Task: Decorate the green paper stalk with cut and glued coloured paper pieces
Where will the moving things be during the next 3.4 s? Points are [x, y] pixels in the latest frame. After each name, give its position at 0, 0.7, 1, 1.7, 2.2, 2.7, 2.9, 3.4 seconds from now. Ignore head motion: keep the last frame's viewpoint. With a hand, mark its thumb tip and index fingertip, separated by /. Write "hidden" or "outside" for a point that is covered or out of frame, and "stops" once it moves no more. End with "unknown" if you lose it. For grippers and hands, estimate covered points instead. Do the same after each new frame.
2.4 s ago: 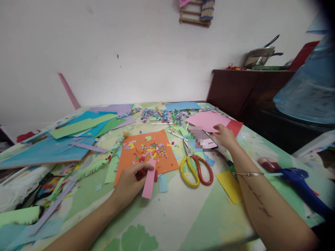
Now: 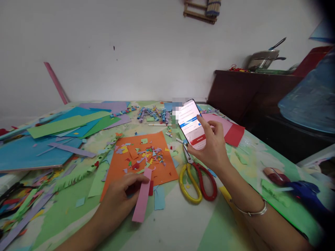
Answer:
smartphone: [192, 125] [194, 126] [197, 124] [208, 139] [209, 144] stops
short pink paper strip: [143, 195] [142, 195] [143, 194] [147, 176] [150, 175] [144, 167] [144, 169] [144, 170]
left hand: [143, 189]/[148, 183] [143, 187]/[149, 181] [142, 188]/[149, 182] [146, 184]/[147, 166] [148, 187]/[148, 165] [146, 185]/[149, 182] [145, 185]/[147, 182] [146, 183]/[137, 180]
right hand: [192, 143]/[198, 117] [193, 141]/[202, 119] [196, 140]/[208, 116] [204, 142]/[210, 133] [154, 188]/[146, 187] [151, 186]/[146, 184] [149, 189]/[149, 184] [147, 190]/[154, 180]

